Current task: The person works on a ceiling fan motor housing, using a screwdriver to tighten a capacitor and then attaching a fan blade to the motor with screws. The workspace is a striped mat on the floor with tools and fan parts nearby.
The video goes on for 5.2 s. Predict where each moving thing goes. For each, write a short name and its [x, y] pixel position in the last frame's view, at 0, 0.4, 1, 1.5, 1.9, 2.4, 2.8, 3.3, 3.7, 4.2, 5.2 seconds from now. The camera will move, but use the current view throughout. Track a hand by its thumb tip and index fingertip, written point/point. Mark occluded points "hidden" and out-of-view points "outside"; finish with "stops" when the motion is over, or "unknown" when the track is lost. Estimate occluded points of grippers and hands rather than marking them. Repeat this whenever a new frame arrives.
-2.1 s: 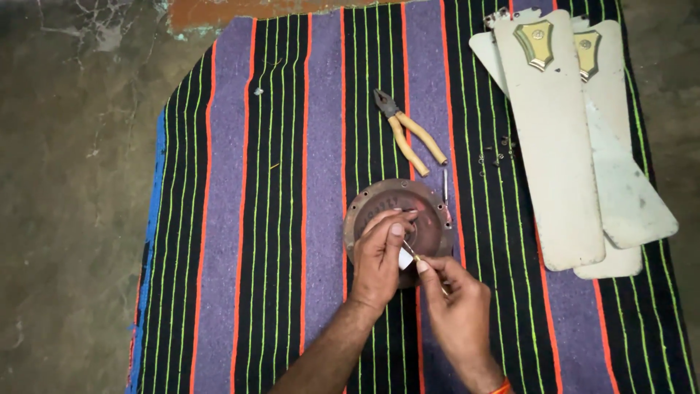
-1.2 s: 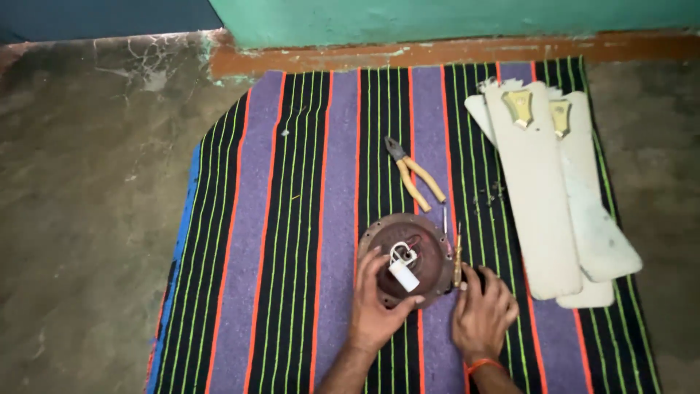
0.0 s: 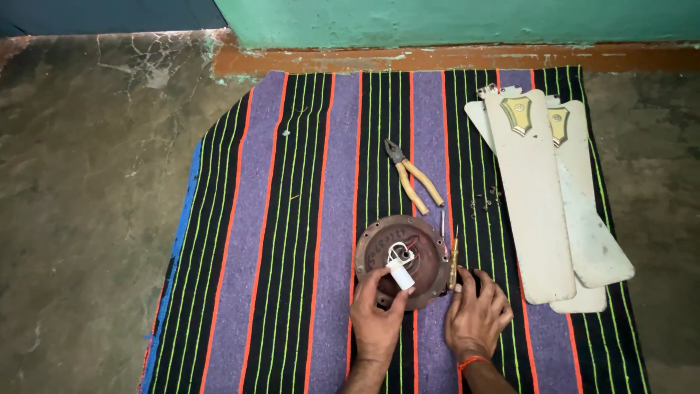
white capacitor: [400, 275] [393, 268] [395, 269] [399, 261] stops
round brown fan motor housing: [402, 263] [402, 263] [402, 263] [402, 265] [406, 268] [419, 264] [411, 268] [408, 263] [408, 260] stops
left hand: [409, 289]/[388, 270] [400, 286]/[389, 269] [409, 285]/[380, 258] [420, 293]/[378, 246] [414, 309]/[364, 242] [391, 280]/[386, 234] [384, 243]/[383, 230] [380, 237]/[377, 224] [380, 231]/[379, 219] [384, 228]/[382, 216] [387, 227]/[384, 215]
right hand: [459, 287]/[461, 268] [459, 290]/[462, 270] [459, 289]/[462, 270] [456, 289]/[461, 269] [463, 287]/[469, 266] [441, 239]/[431, 221] [435, 247]/[429, 230] [431, 245]/[426, 230] [431, 239]/[426, 226] [434, 238]/[429, 224] [437, 237]/[433, 224]

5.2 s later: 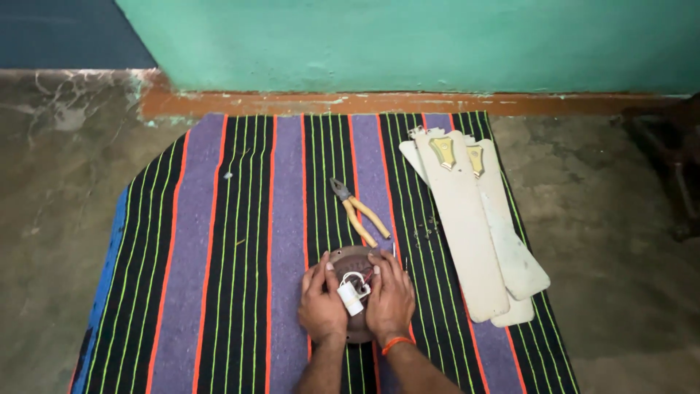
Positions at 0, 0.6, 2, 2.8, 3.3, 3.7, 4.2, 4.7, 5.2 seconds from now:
left hand: [329, 266]/[325, 253] [327, 263]/[324, 253] [364, 341]/[296, 275] stops
right hand: [377, 271]/[372, 258] [374, 268]/[370, 255] [375, 263]/[372, 248] [389, 298]/[398, 272] [404, 302]/[402, 274] [398, 296]/[399, 277] [397, 295]/[396, 275] [398, 295]/[398, 272] [404, 293]/[403, 282]

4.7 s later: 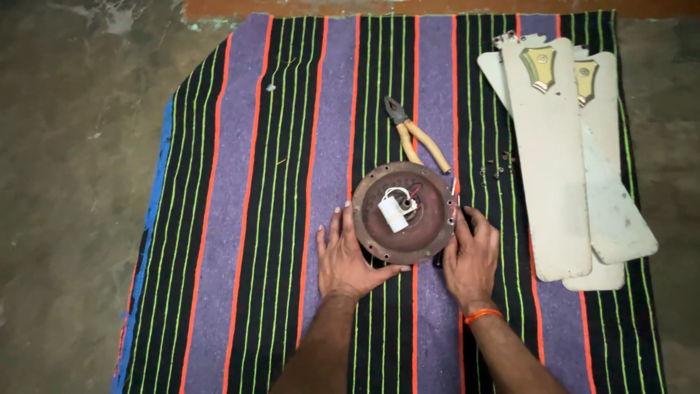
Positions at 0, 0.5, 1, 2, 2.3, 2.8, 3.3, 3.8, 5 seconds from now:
right hand: [454, 234]/[457, 210] [461, 232]/[461, 220] [484, 184]/[490, 175] [455, 204]/[453, 196] [459, 203]/[457, 192] [456, 207]/[453, 194] [456, 206]/[453, 195] [486, 173]/[494, 169] [459, 220]/[459, 219]

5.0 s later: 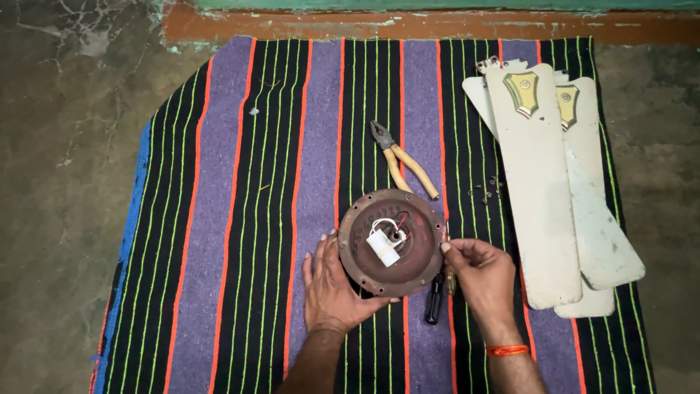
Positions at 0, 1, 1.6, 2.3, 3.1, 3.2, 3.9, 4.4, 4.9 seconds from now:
white fan blade: [537, 184] [537, 184] [537, 184] [537, 184] [539, 171] [535, 169] [550, 208] [513, 289] [534, 277]
left hand: [396, 302]/[336, 232] [397, 301]/[337, 231] [397, 299]/[337, 231] [396, 296]/[335, 231] [396, 295]/[338, 231] [396, 296]/[338, 230] [394, 298]/[335, 231] [387, 299]/[333, 229] [374, 300]/[327, 242]
right hand: [446, 247]/[446, 246] [445, 249]/[445, 239] [444, 248]/[443, 237] [524, 218]/[543, 202] [509, 191]/[587, 153] [516, 183]/[574, 155] [581, 266]/[582, 242] [543, 330]/[544, 308] [567, 324]/[558, 299]

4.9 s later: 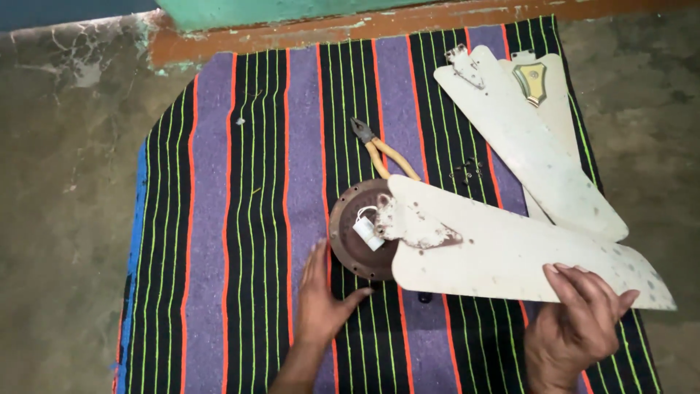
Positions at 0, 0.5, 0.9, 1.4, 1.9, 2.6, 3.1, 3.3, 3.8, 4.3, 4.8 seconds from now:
white fan blade: [514, 254] [520, 247] [541, 221] [558, 234] [557, 227] [561, 216] [558, 219] [546, 225] [536, 229] [533, 219] [540, 217]
small metal screw: hidden hidden hidden hidden hidden hidden hidden [439, 143] [413, 199] [420, 209] [419, 217]
left hand: [372, 293]/[321, 241] [391, 255]/[417, 261] [439, 248]/[461, 248] [363, 306]/[358, 293] [368, 207]/[366, 189] [457, 170]/[458, 160] [454, 162]/[455, 156] [444, 150]/[444, 140] [411, 206]/[416, 193] [414, 213]/[419, 203] [415, 216]/[417, 209]
right hand: [558, 299]/[545, 275] [563, 288]/[546, 266] [520, 252]/[521, 231] [511, 253]/[527, 239] [514, 250]/[517, 236] [513, 244]/[515, 235] [510, 247]/[512, 238] [510, 249]/[514, 241] [512, 246]/[517, 233] [507, 240]/[511, 224] [506, 239]/[509, 226]

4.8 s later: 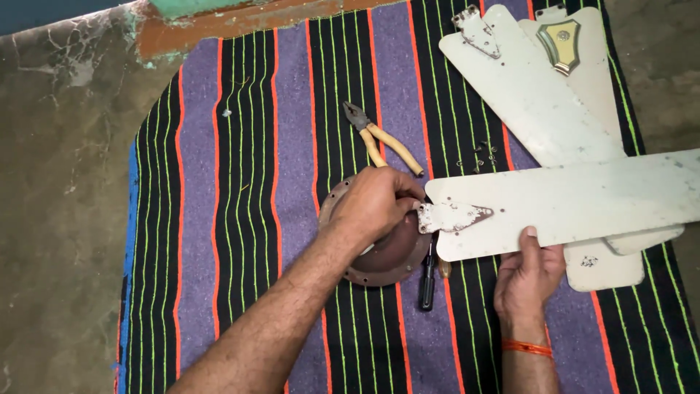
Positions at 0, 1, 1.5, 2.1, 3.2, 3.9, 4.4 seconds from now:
right hand: [529, 228]/[534, 211] [527, 228]/[528, 214] [527, 229]/[530, 213] [527, 229]/[529, 214] [533, 226]/[531, 212] [505, 231]/[532, 208] [504, 231]/[534, 208]

